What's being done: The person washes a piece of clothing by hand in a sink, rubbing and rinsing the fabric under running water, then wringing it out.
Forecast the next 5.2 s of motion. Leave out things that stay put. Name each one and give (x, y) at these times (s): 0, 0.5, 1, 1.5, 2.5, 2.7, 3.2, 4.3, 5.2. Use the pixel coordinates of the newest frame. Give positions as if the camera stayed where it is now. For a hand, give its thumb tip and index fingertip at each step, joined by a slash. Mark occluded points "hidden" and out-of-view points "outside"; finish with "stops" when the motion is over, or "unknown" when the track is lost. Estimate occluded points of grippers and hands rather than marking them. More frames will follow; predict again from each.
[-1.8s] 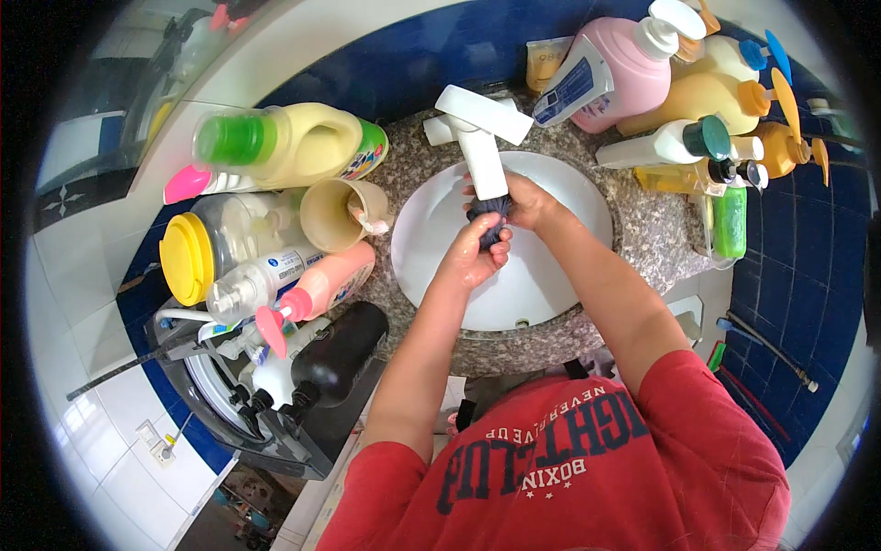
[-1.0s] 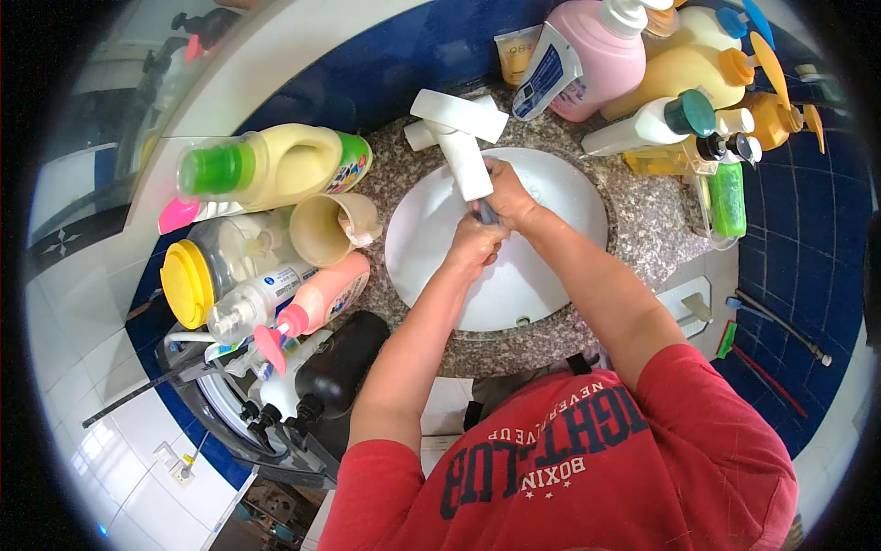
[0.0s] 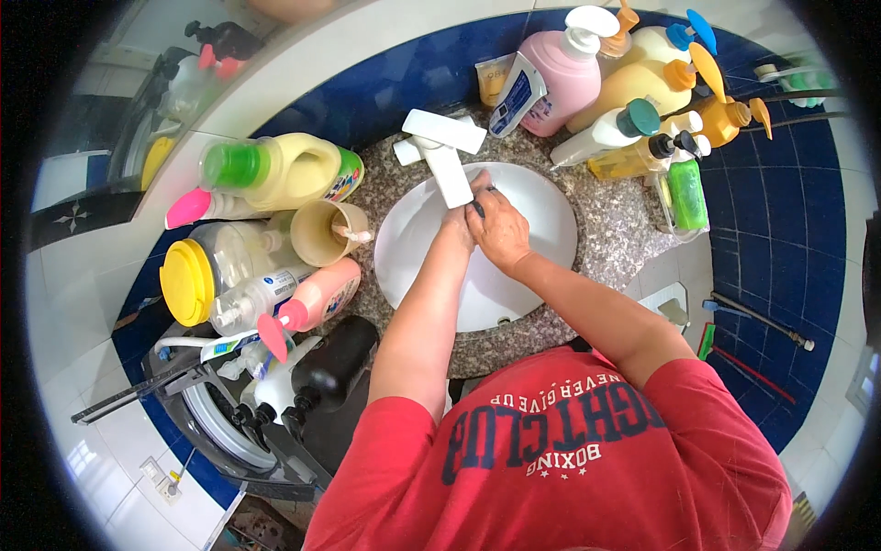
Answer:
dark navy garment: (478, 207) (463, 211) (465, 215) (464, 222) (474, 227) (477, 226) (486, 212) (447, 243) (484, 221)
left hand: (481, 174)/(483, 184) (453, 208)/(452, 199) (440, 200)/(438, 196) (438, 206)/(432, 208) (439, 202)/(445, 202) (462, 202)/(463, 196) (444, 196)/(441, 193) (415, 243)/(429, 237) (460, 184)/(467, 188)
right hand: (469, 211)/(477, 201) (477, 178)/(474, 182) (497, 193)/(493, 185) (468, 211)/(478, 215) (484, 208)/(483, 196) (476, 221)/(474, 214) (497, 174)/(491, 186) (461, 189)/(463, 189) (495, 187)/(492, 187)

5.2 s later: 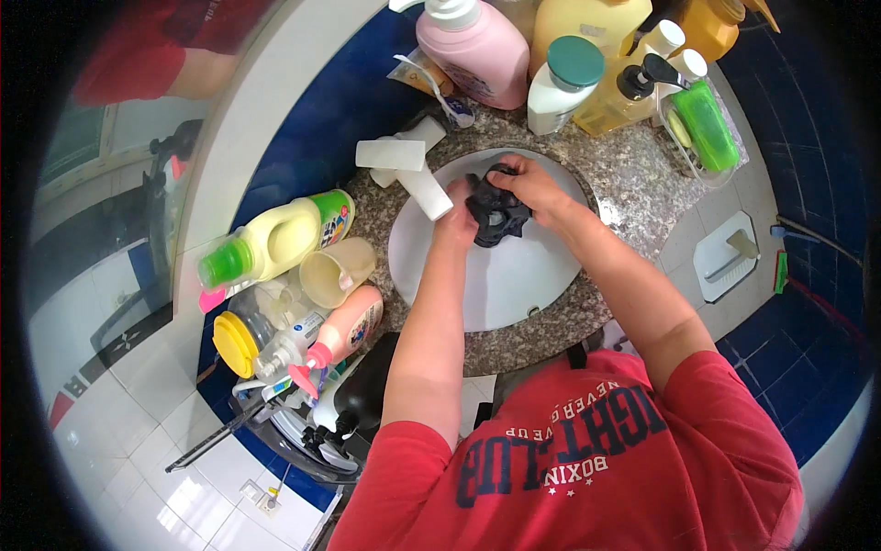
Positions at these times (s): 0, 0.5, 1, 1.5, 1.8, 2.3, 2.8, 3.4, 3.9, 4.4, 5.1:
dark navy garment: (496, 209) (463, 230) (499, 210) (444, 242) (438, 252) (437, 236) (410, 247) (435, 247) (453, 237) (416, 286) (438, 320)
left hand: (463, 177)/(474, 178) (427, 217)/(431, 207) (446, 191)/(467, 189) (402, 234)/(397, 227) (402, 252)/(396, 237) (377, 276)/(363, 268) (365, 293)/(357, 284) (404, 283)/(391, 276) (413, 256)/(421, 245) (356, 328)/(355, 297) (408, 357)/(412, 335)
right hand: (491, 175)/(489, 175) (455, 192)/(455, 186) (438, 220)/(439, 211) (474, 224)/(467, 209) (475, 227)/(480, 215) (488, 178)/(497, 166) (449, 188)/(451, 186) (465, 191)/(472, 188) (460, 271)/(459, 264) (500, 223)/(499, 213) (496, 232)/(482, 208)

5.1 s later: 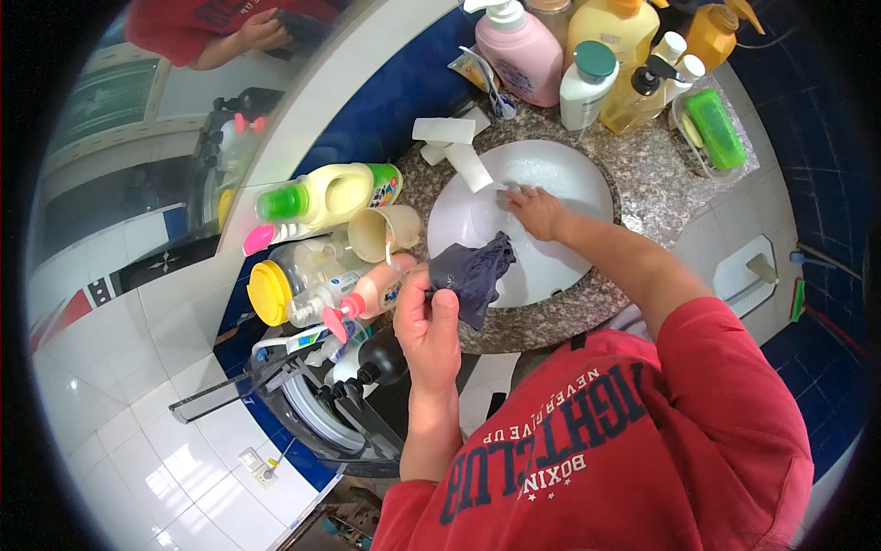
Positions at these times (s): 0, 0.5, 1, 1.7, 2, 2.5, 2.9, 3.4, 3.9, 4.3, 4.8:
dark navy garment: (471, 271) (508, 203) (508, 203) (508, 203) (483, 235) (503, 210) (486, 223) (514, 224) (489, 229) (511, 224) (494, 213)
left hand: (443, 288)/(447, 275) (485, 271)/(452, 242) (514, 290)/(508, 278) (496, 220)/(489, 222) (465, 216)/(489, 207) (473, 209)/(477, 202) (464, 222)/(485, 214) (492, 211)/(506, 204) (468, 222)/(481, 213) (485, 209)/(499, 202) (496, 228)/(483, 228)
right hand: (525, 224)/(514, 201) (561, 218)/(562, 208) (577, 240)/(579, 229) (535, 163)/(545, 153) (498, 260)/(492, 244) (527, 170)/(538, 168) (492, 225)/(487, 210) (499, 186)/(519, 189) (489, 234)/(486, 224) (502, 187)/(518, 188) (509, 200)/(513, 187)

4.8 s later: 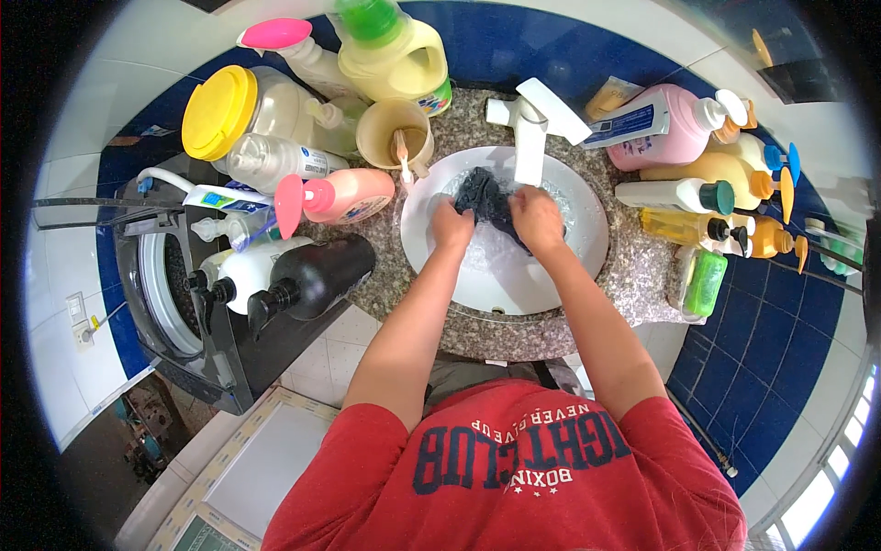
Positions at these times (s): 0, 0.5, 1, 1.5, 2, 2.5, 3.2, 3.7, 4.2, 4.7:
dark navy garment: (486, 201) (505, 222) (529, 255) (536, 240) (558, 245) (562, 241) (503, 227) (505, 218) (536, 220) (531, 226)
left hand: (469, 213)/(454, 203) (460, 215)/(459, 216) (461, 214)/(456, 205) (492, 221)/(483, 203) (475, 195)/(470, 194) (440, 186)/(449, 170) (489, 199)/(486, 192) (471, 204)/(464, 200) (468, 179)/(459, 171) (395, 193)/(393, 188)
right hand: (511, 201)/(520, 193) (561, 209)/(558, 209) (628, 193)/(612, 197) (587, 212)/(571, 214) (631, 220)/(614, 227) (638, 195)/(619, 199) (514, 216)/(514, 210) (539, 229)/(539, 219) (590, 197)/(588, 190) (622, 158)/(614, 149)

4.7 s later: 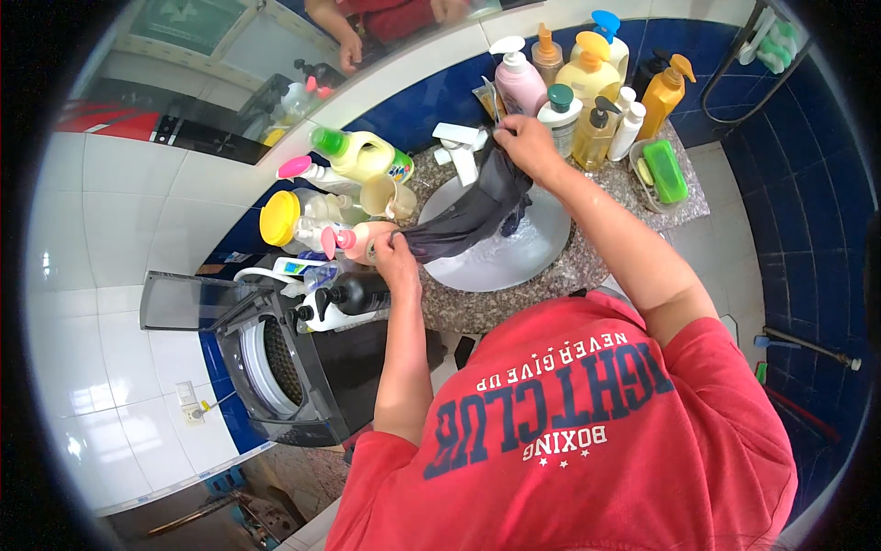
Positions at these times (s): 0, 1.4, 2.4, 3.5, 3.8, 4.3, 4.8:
dark navy garment: (476, 209) (482, 220) (490, 217) (495, 212) (489, 215) (456, 205) (503, 223)
left hand: (397, 236)/(398, 235) (394, 263)/(400, 267) (458, 242)/(457, 226) (469, 237)/(461, 209) (447, 241)/(430, 203) (394, 237)/(365, 178) (466, 251)/(464, 239)
right hand: (498, 132)/(498, 131) (526, 123)/(522, 112) (521, 195)/(520, 189) (528, 198)/(528, 194) (534, 161)/(536, 159) (531, 144)/(519, 142) (561, 217)/(551, 214)

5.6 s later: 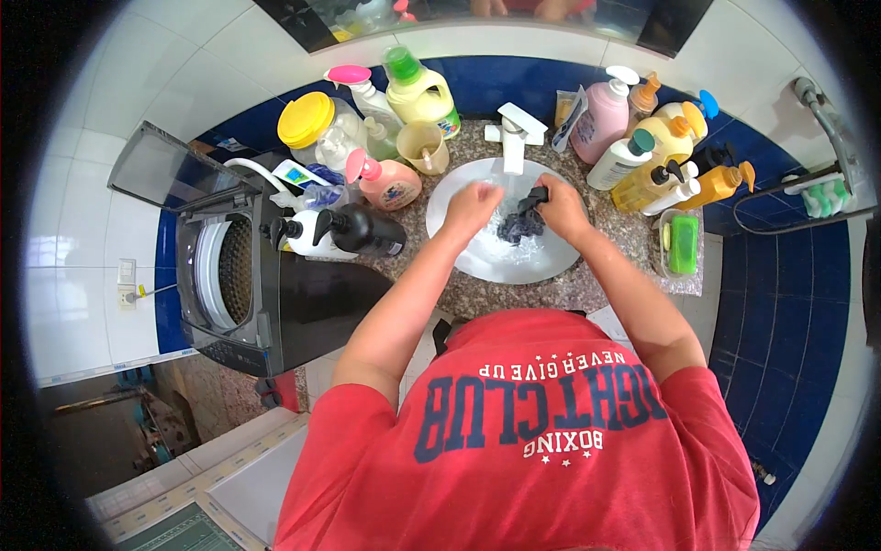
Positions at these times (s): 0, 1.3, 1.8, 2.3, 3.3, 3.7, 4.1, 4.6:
dark navy garment: (523, 219) (516, 204) (527, 215) (527, 216) (503, 219) (507, 211) (496, 223) hidden
left hand: (506, 194)/(494, 201) (512, 185)/(527, 197) (515, 222)/(518, 235) (507, 242)/(503, 228) (501, 201)/(514, 228) (496, 206)/(519, 225) (506, 236)/(512, 234) (514, 237)/(513, 231)
right hand: (540, 203)/(540, 189) (545, 196)/(564, 175) (534, 181)/(536, 184) (523, 193)/(525, 200) (499, 192)/(497, 209) (548, 196)/(524, 176) (499, 181)/(491, 169) (506, 189)/(508, 189)

